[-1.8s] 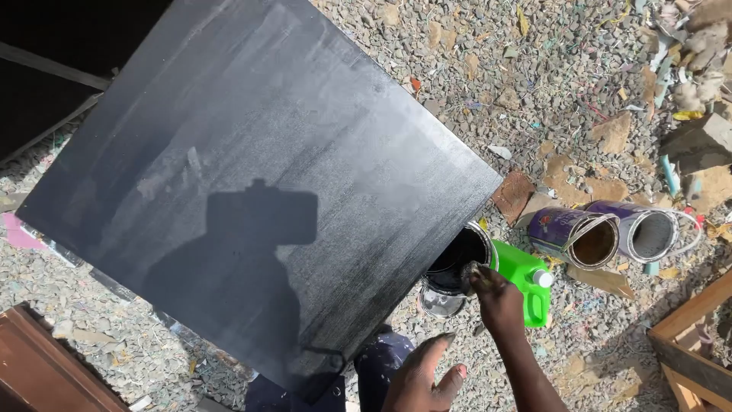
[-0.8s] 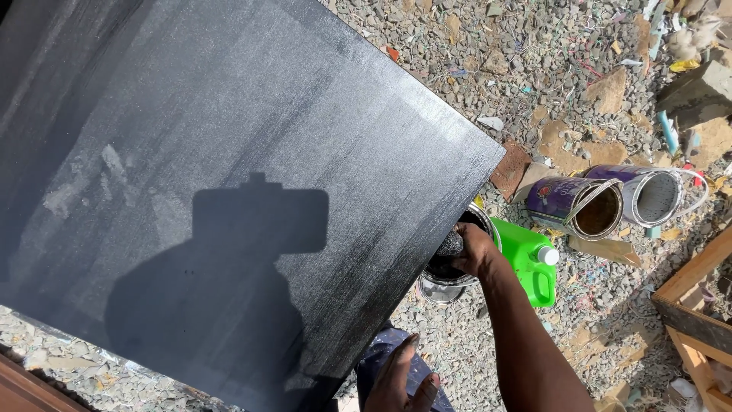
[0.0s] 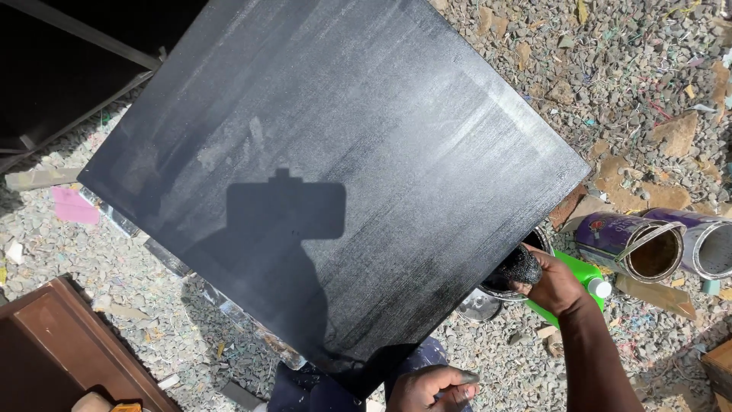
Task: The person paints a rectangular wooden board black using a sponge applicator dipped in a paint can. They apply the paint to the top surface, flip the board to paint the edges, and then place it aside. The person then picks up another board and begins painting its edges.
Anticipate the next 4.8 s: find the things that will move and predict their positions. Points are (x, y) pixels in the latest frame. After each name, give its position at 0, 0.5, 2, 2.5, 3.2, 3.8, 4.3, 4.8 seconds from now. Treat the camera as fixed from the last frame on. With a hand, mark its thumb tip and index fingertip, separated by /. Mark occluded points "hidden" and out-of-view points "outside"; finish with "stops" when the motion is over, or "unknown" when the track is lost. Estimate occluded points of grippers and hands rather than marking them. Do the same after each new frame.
paint-soaked sponge applicator: (520, 268) (513, 303) (342, 2) (254, 89) (168, 205) (291, 82) (230, 287) (535, 296)
left hand: (473, 389)/(474, 384) (317, 343)/(334, 347) (241, 276)/(227, 291) (246, 277)/(235, 296) (262, 286)/(255, 278) (246, 278)/(232, 299) (266, 333)/(285, 338) (459, 382)/(474, 372)
right hand: (523, 253)/(514, 244) (542, 312)/(513, 280) outside (258, 105)/(259, 99) (167, 217)/(167, 217) (300, 83)/(300, 82) (231, 286)/(247, 269) (536, 294)/(544, 287)

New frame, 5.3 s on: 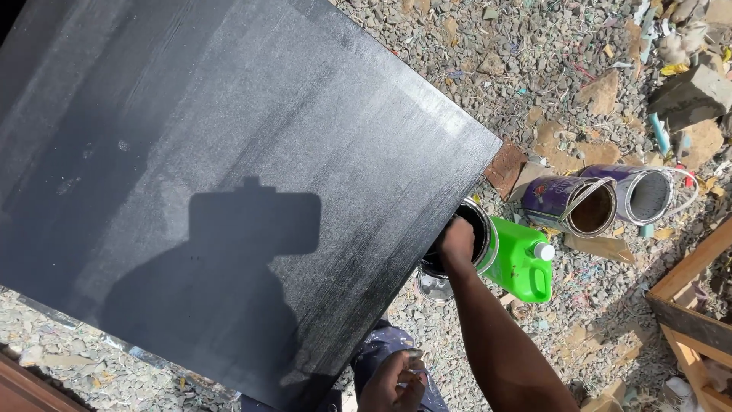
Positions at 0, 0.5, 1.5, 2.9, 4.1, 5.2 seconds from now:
paint-soaked sponge applicator: hidden hidden (486, 279) (315, 382) (485, 114) (328, 288)
left hand: (422, 373)/(418, 355) (420, 369)/(417, 354) (296, 371)/(307, 362) (238, 327)/(166, 264) (255, 307)/(178, 244) (260, 310)/(184, 243)
right hand: (443, 237)/(441, 238) (443, 223)/(436, 223) (497, 271)/(480, 256) (326, 400)/(332, 381) (490, 120)/(491, 111) (333, 301)/(343, 286)

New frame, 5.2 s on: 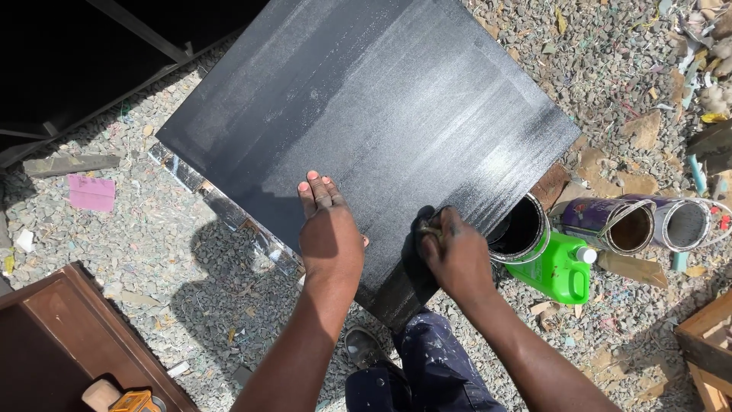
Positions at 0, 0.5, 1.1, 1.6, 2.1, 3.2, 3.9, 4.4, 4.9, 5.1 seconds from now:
paint-soaked sponge applicator: (428, 231) (444, 356) (557, 354) (541, 276) (495, 224) (495, 238) (535, 250) (452, 201) (456, 169) (385, 258)
left hand: (366, 245)/(324, 178) (337, 266)/(328, 236) (508, 378)/(499, 366) (530, 350)/(523, 343) (485, 325)/(469, 316) (475, 337)/(466, 320) (477, 359)/(478, 356) (292, 233)/(238, 223) (315, 233)/(257, 225) (328, 232)/(272, 233)
right hand: (431, 242)/(440, 231) (462, 353)/(453, 334) (567, 365)/(549, 348) (544, 278)/(541, 274) (512, 221)/(502, 223) (497, 227)/(496, 225) (539, 247)/(524, 230) (452, 204)/(451, 190) (447, 183)/(450, 173) (395, 258)/(398, 237)

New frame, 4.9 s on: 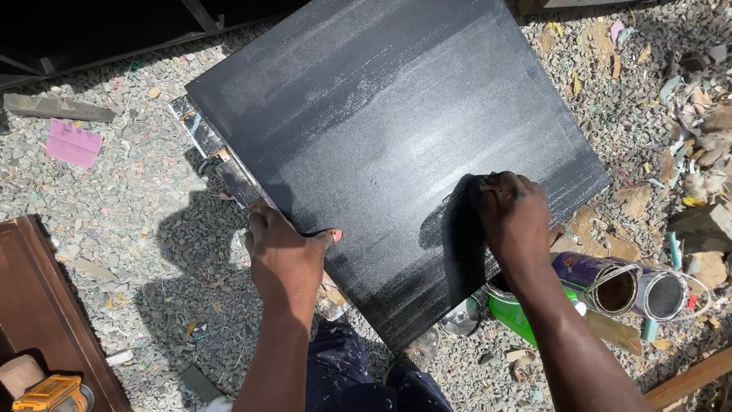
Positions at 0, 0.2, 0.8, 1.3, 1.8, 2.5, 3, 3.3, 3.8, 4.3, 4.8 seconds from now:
paint-soaked sponge applicator: (485, 191) (392, 270) (357, 297) (544, 141) (554, 121) (518, 132) (312, 300) (442, 311) (507, 259) (502, 264) (498, 268)
left hand: (325, 228)/(263, 207) (339, 230)/(276, 220) (341, 227)/(298, 244) (334, 227)/(295, 240) (338, 227)/(295, 241) (335, 231)/(295, 235) (337, 229)/(292, 240) (336, 210)/(285, 219) (527, 383)/(534, 352) (486, 368)/(480, 342) (482, 372)/(469, 347)
right hand: (473, 204)/(477, 194) (404, 271)/(409, 250) (368, 305)/(367, 292) (551, 143)/(549, 137) (542, 129)/(542, 129) (523, 135)/(528, 132) (310, 312)/(313, 305) (442, 318)/(440, 304) (511, 260)/(506, 263) (498, 259)/(497, 261) (504, 260)/(506, 263)

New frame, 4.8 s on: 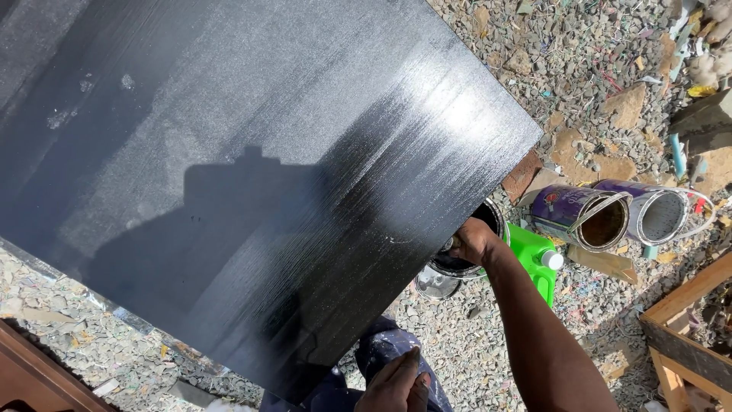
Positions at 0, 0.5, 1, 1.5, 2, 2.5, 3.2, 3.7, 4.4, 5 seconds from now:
paint-soaked sponge applicator: (450, 245) (517, 287) (262, 209) (263, 194) (388, 53) (395, 53) (385, 21) (169, 284) (85, 392) (469, 265)
left hand: (430, 380)/(419, 348) (339, 379)/(341, 357) (86, 292)/(90, 289) (104, 274)/(98, 283) (106, 276)/(104, 288) (96, 277)/(96, 289) (112, 262)/(96, 288) (110, 271)/(90, 292) outside/(16, 289) (459, 396)/(454, 386)
right hand: (456, 234)/(458, 238) (520, 269)/(498, 254) (258, 218)/(271, 205) (251, 210)/(269, 199) (394, 61)/(395, 58) (390, 76)/(394, 67) (381, 39)/(393, 34) (171, 293)/(189, 264) (81, 392)/(120, 378) (477, 267)/(478, 262)

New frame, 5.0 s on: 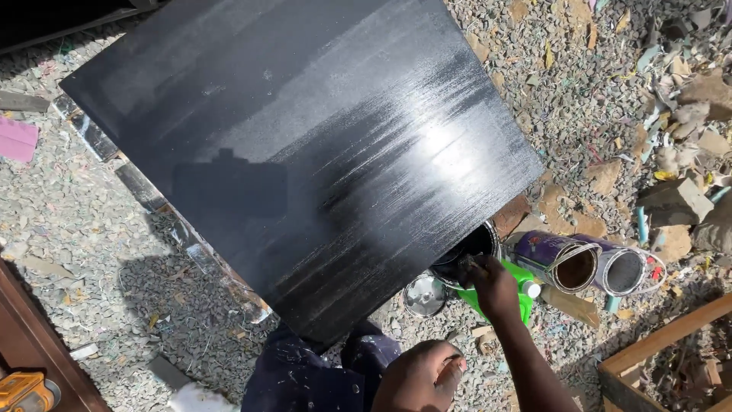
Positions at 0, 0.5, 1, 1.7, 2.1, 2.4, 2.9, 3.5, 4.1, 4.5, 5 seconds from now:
paint-soaked sponge applicator: (467, 270) (459, 259) (453, 251) (457, 258) (507, 292) (397, 210) (301, 128) (395, 57) (244, 174) (329, 94) outside
left hand: (456, 362)/(450, 358) (435, 347)/(425, 338) (434, 347)/(424, 338) (426, 349)/(421, 340) (391, 350)/(398, 347) (206, 253)/(225, 252) (145, 194)/(150, 186) (165, 194)/(166, 196) (151, 188)/(157, 197) (150, 190)/(159, 187) (153, 192)/(162, 191)
right hand: (474, 272)/(474, 270) (455, 245)/(452, 250) (460, 239)/(454, 240) (468, 251)/(471, 249) (510, 276)/(494, 266) (411, 207)/(408, 186) (291, 135)/(306, 143) (390, 68)/(398, 69) (249, 178)/(255, 176) (328, 104)/(328, 97) outside

